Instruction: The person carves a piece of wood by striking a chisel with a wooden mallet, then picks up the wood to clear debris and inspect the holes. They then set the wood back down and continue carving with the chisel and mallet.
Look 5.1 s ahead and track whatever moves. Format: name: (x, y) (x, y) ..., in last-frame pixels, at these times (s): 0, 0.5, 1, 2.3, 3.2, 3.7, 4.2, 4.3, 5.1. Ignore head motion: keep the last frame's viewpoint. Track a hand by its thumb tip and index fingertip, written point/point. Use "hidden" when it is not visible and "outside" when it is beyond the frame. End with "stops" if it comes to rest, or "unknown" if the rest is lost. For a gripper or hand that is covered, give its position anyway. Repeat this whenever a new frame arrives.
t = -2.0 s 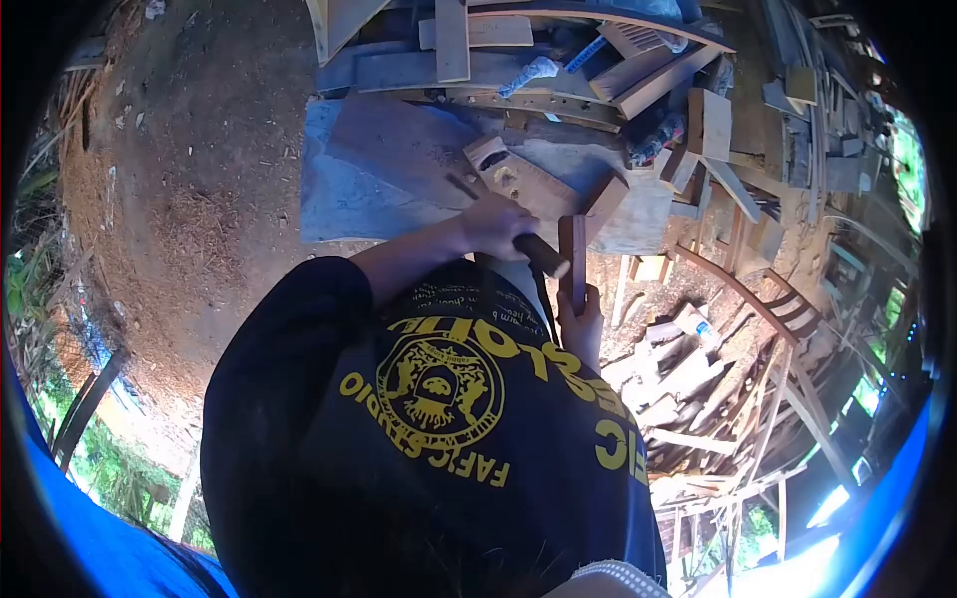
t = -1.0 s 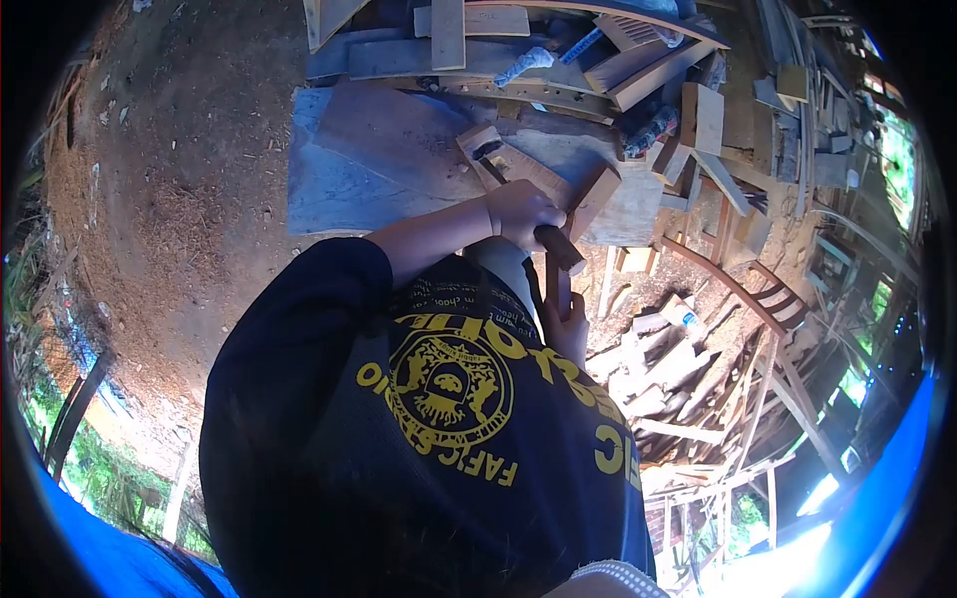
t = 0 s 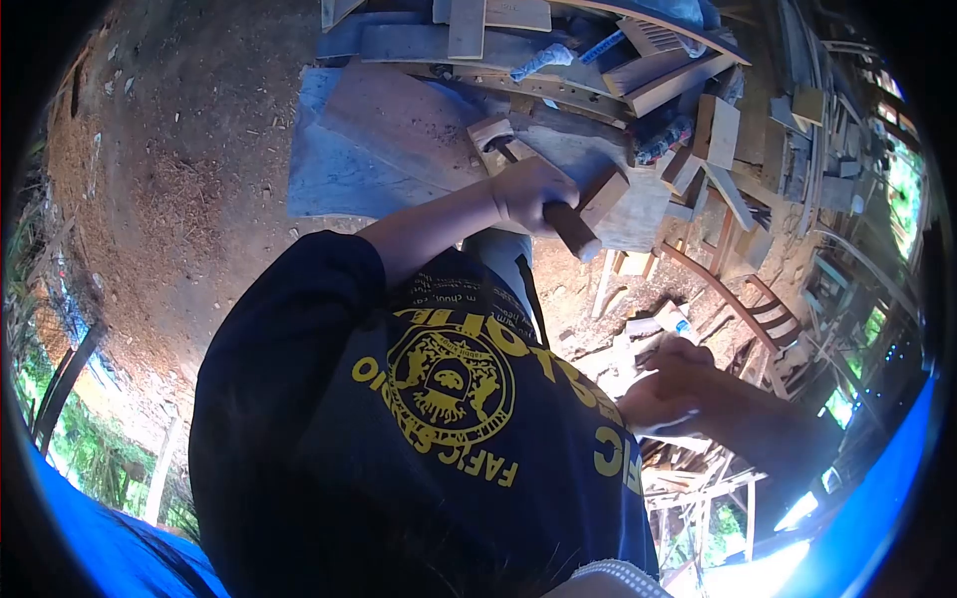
wooden-handled chisel: (556, 214) (561, 212) (557, 211) (572, 213) (570, 203) (569, 206) (568, 205) (568, 206) (581, 221)
wooden block mallet: (740, 416) (721, 368) (717, 363) (704, 323) (636, 238) (712, 451) (748, 430) (743, 467) (688, 309)
left hand: (565, 229)/(561, 209) (571, 228)/(562, 208) (567, 226)/(561, 208) (577, 229)/(579, 212) (571, 220)/(574, 201) (571, 223)/(574, 204) (571, 222)/(572, 203) (572, 223)/(573, 204) (580, 231)/(582, 215)
right hand: (700, 370)/(690, 351) (643, 354)/(648, 341) (645, 361)/(657, 332) (657, 329)/(694, 312) (598, 265)/(623, 263) (658, 317)/(639, 298) (635, 365)/(636, 349) (593, 327)/(600, 308) (649, 328)/(692, 316)

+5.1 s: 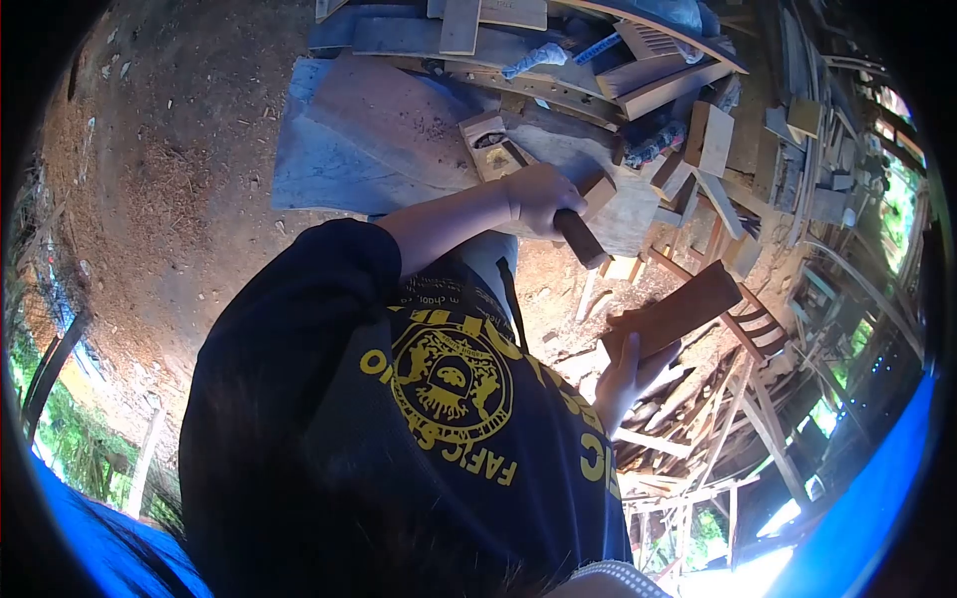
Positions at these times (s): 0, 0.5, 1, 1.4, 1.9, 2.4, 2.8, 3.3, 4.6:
wooden-handled chisel: (567, 223) (569, 211) (570, 206) (574, 198) (569, 221) (562, 222) (560, 227) (516, 173) (481, 133)
wooden block mallet: (673, 315) (660, 298) (762, 414) (624, 240) (619, 269) (586, 256) (716, 352) (662, 305) (644, 305)
carved wood piece with holes: (492, 149) (492, 149) (492, 149) (492, 149) (492, 149) (497, 143) (498, 141) (494, 120) (479, 164)
left hand: (565, 233)/(567, 216) (573, 227)/(569, 207) (571, 223)/(576, 205) (575, 215)/(577, 198) (565, 226)/(567, 211) (561, 230)/(565, 218) (556, 234)/(561, 221) (522, 187)/(519, 173) (493, 146)/(484, 126)
right hand: (632, 333)/(677, 323) (628, 320)/(658, 305) (740, 430)/(739, 370) (583, 266)/(619, 261) (597, 289)/(618, 291) (564, 311)/(563, 304) (685, 347)/(697, 345) (643, 320)/(648, 311) (625, 320)/(633, 313)

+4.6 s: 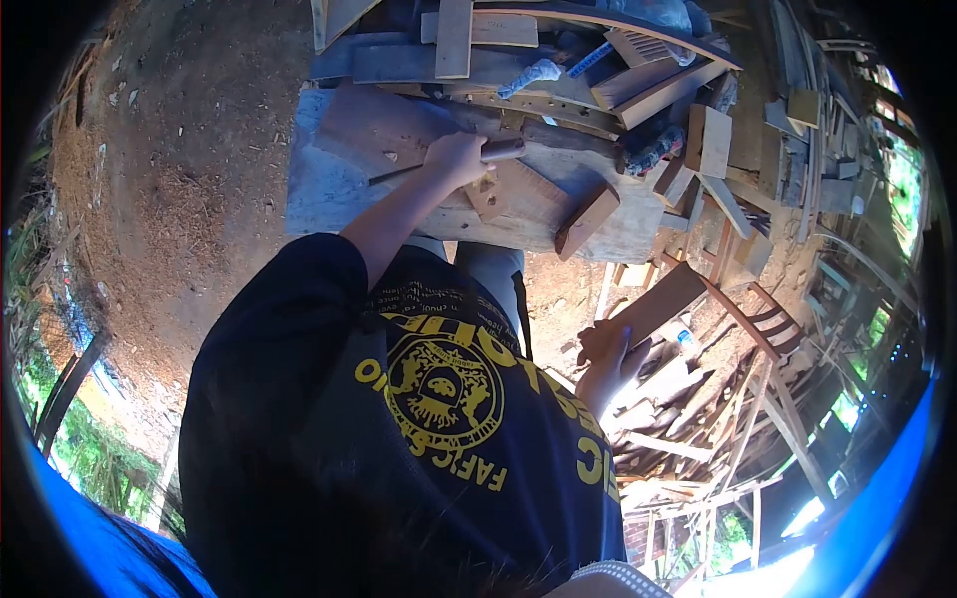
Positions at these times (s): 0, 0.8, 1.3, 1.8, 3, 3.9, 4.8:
wooden-handled chisel: (481, 154) (560, 230) (560, 228) (555, 224) (547, 234) (545, 244) (548, 232)
wooden block mallet: (646, 314) (660, 321) (654, 314) (607, 269) (694, 349) (679, 329) (699, 462)
left hand: (493, 167)/(484, 147) (559, 245)/(563, 230) (561, 241)/(562, 226) (561, 233)/(552, 219) (553, 240)/(547, 229) (550, 247)/(545, 238) (553, 244)/(552, 228)
right hand: (627, 330)/(636, 322) (639, 337)/(647, 328) (636, 331)/(645, 322) (576, 296)/(599, 292) (655, 355)/(696, 357) (636, 337)/(680, 333) (640, 374)/(654, 341)

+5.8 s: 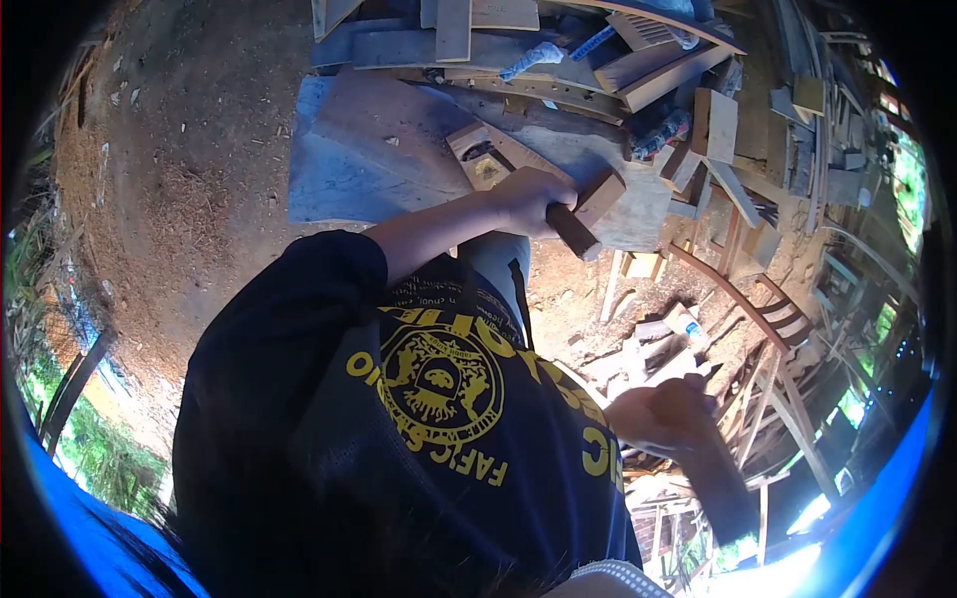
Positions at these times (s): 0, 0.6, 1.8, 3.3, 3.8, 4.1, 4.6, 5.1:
wooden-handled chisel: (558, 215) (555, 228) (543, 231) (431, 153) (439, 167) (424, 164) (413, 174) (421, 170)
wooden block mallet: (707, 466) (596, 278) (634, 304) (632, 216) (636, 202) (634, 199) (608, 196) (560, 189)
carved wood piece with holes: (483, 161) (485, 160) (478, 154) (445, 172) (455, 177) (452, 172) (455, 174) (463, 171)
left hand: (564, 230)/(559, 213) (554, 234)/(555, 219) (541, 235)/(544, 225) (440, 171)/(422, 145) (450, 183)/(440, 162) (449, 177)/(430, 173) (438, 184)/(424, 173) (442, 188)/(417, 170)
right hand: (678, 404)/(679, 366) (566, 298)/(595, 293) (613, 313)/(620, 307) (618, 238)/(627, 234) (622, 222)/(628, 219) (620, 217)/(626, 216) (598, 212)/(606, 211) (556, 214)/(568, 204)

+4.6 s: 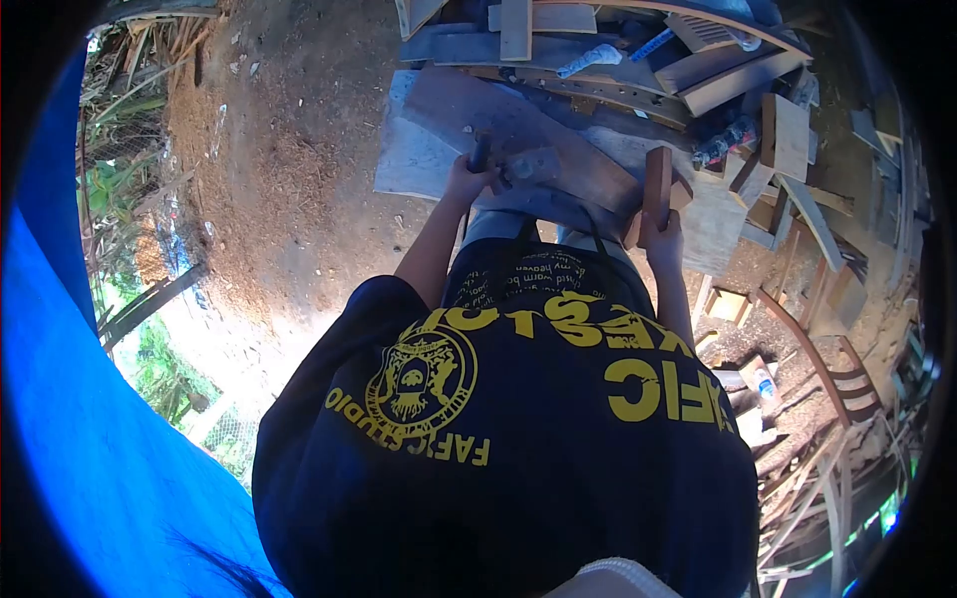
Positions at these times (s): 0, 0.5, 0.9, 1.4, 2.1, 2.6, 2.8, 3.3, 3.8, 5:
wooden-handled chisel: (478, 158) (486, 156) (521, 130) (483, 114) (556, 103) (566, 92) (563, 86) (540, 77) (549, 98) (569, 126)
wooden block mallet: (656, 194) (618, 188) (607, 185) (635, 189) stops
carved wood piece with holes: (526, 167) (533, 165) (545, 164) (604, 146) (587, 149) (572, 149) (566, 147) (542, 136) (558, 161) (581, 180)
left hand: (499, 169)/(490, 159) (501, 173)/(485, 156) (531, 155)/(509, 148) (523, 76)/(530, 91) (586, 135)/(584, 75) (589, 135)/(589, 72) (580, 121)/(579, 64) (550, 116)/(563, 69) (558, 129)/(574, 77) (584, 180)/(599, 103)
right hand: (647, 212)/(660, 214) (612, 213)/(629, 207) (587, 198)/(622, 160) (606, 194)/(629, 167) (655, 199)/(654, 162) (648, 185)/(637, 156) (642, 184)/(634, 151) (641, 186)/(626, 164) (645, 201)/(640, 186) (623, 222)/(644, 165)

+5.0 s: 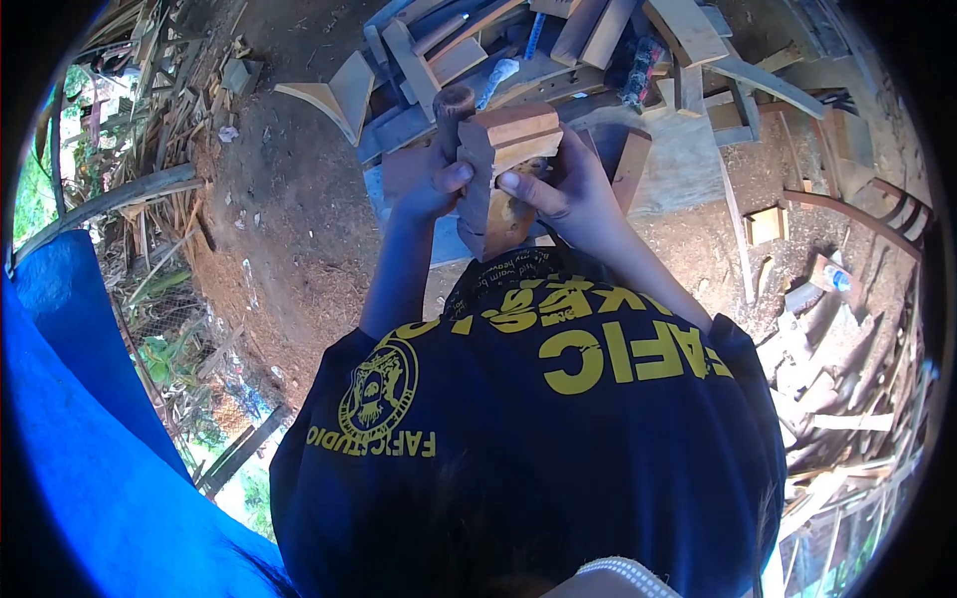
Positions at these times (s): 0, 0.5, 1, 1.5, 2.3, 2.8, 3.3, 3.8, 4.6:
wooden-handled chisel: (450, 142) (435, 140) (401, 194) (522, 228) (518, 212) (504, 198) (506, 188) (519, 199) (493, 158)
wooden block mallet: (594, 158) (594, 158) (594, 158) (594, 158) (586, 168) (572, 161) (583, 161) (592, 163) (584, 139)
carved wood piece with holes: (502, 176) (495, 163) (532, 167) (518, 180) (507, 174) stops
left hand: (468, 172)/(475, 112) (456, 171)/(470, 112) (403, 165)/(399, 168) (533, 232)/(522, 218) (522, 226)/(521, 203) (516, 205)/(504, 189) (519, 189)/(501, 181) (525, 211)/(517, 192) (503, 168)/(500, 156)
right hand: (504, 180)/(516, 131) (521, 191)/(528, 114) (524, 196)/(553, 161) (541, 199)/(552, 165) (576, 207)/(600, 176) (556, 203)/(588, 173) (571, 203)/(596, 186) (578, 207)/(588, 187) (561, 205)/(597, 169)

